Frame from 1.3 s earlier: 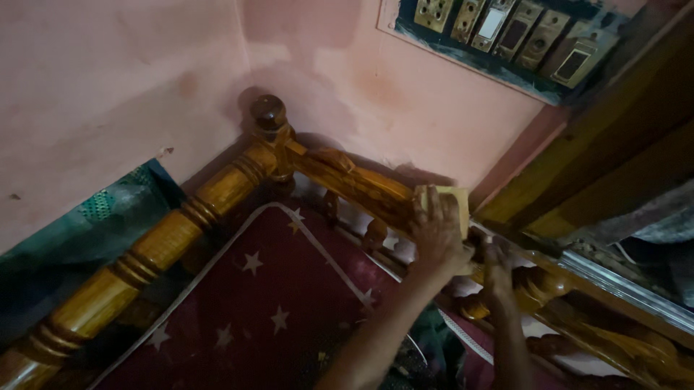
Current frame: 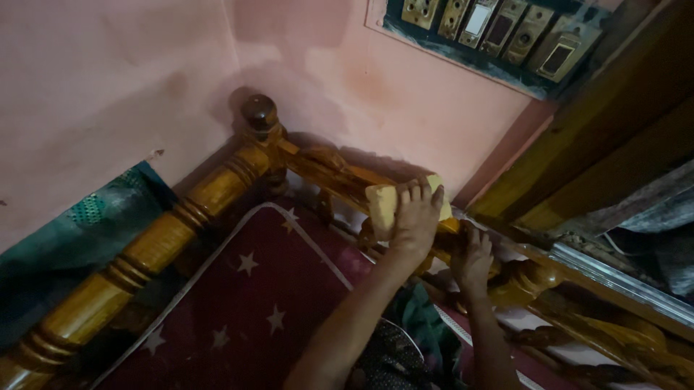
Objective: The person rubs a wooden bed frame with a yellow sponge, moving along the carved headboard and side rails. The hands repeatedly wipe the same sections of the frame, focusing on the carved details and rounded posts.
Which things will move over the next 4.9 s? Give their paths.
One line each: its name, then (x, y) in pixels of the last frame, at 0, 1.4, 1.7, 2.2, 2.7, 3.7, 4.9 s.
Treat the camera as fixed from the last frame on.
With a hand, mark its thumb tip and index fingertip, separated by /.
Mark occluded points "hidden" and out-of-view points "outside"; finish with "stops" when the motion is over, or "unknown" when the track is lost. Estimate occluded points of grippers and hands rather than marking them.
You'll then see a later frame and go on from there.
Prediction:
yellow sponge: (407, 206) (361, 195) (375, 224) (367, 223) (343, 213) (344, 226) (326, 176)
left hand: (428, 213)/(439, 185) (383, 197)/(341, 171) (390, 217)/(347, 202) (386, 245)/(383, 204) (365, 220)/(332, 192) (358, 244)/(355, 201) (339, 175)/(334, 145)

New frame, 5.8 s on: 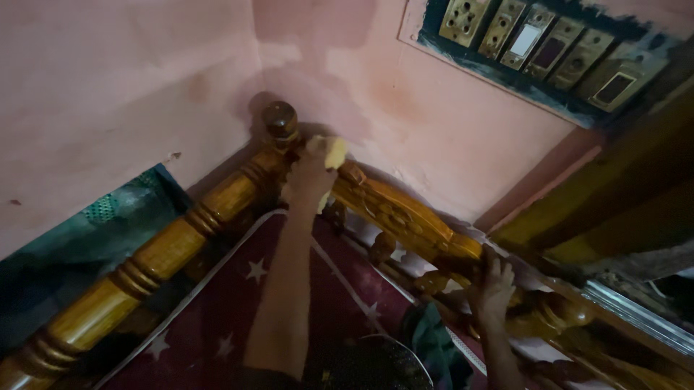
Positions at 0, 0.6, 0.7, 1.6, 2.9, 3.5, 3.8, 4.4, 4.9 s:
yellow sponge: (317, 170) (345, 178) (367, 193) (420, 223) (427, 185) (440, 196) (439, 180) (482, 243) (489, 286)
left hand: (332, 174)/(321, 142) (361, 189)/(368, 157) (379, 200)/(387, 168) (431, 237)/(449, 209) (400, 225)/(408, 192) (401, 233)/(405, 189) (408, 232)/(408, 184) (407, 240)/(416, 189) (434, 245)/(452, 215)
right hand: (475, 269)/(486, 246) (476, 269)/(488, 245) (475, 268)/(487, 245) (479, 269)/(487, 247) (446, 204)/(449, 177) (451, 214)/(453, 172) (455, 204)/(459, 172) (509, 272)/(514, 250) (491, 318)/(498, 285)

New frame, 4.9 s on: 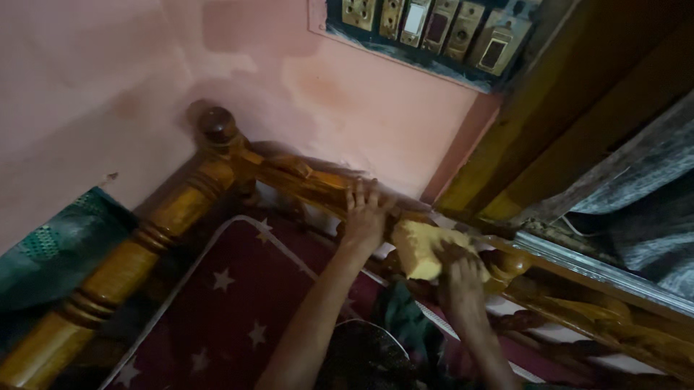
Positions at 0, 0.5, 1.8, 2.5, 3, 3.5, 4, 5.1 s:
yellow sponge: (436, 251) (443, 230) (434, 276) (502, 297) (508, 298) (524, 289) (528, 293) (568, 347)
left hand: (384, 223)/(397, 192) (378, 225)/(393, 194) (384, 252)/(398, 204) (393, 235)/(400, 205) (389, 237)/(400, 202) (386, 243)/(400, 204) (387, 246)/(401, 203) (424, 255)/(436, 226)
right hand: (442, 280)/(442, 249) (461, 256)/(461, 236) (437, 295)/(432, 269) (496, 324)/(503, 302) (502, 313)/(504, 297) (524, 303)/(532, 285) (524, 314)/(525, 293) (564, 349)/(582, 339)

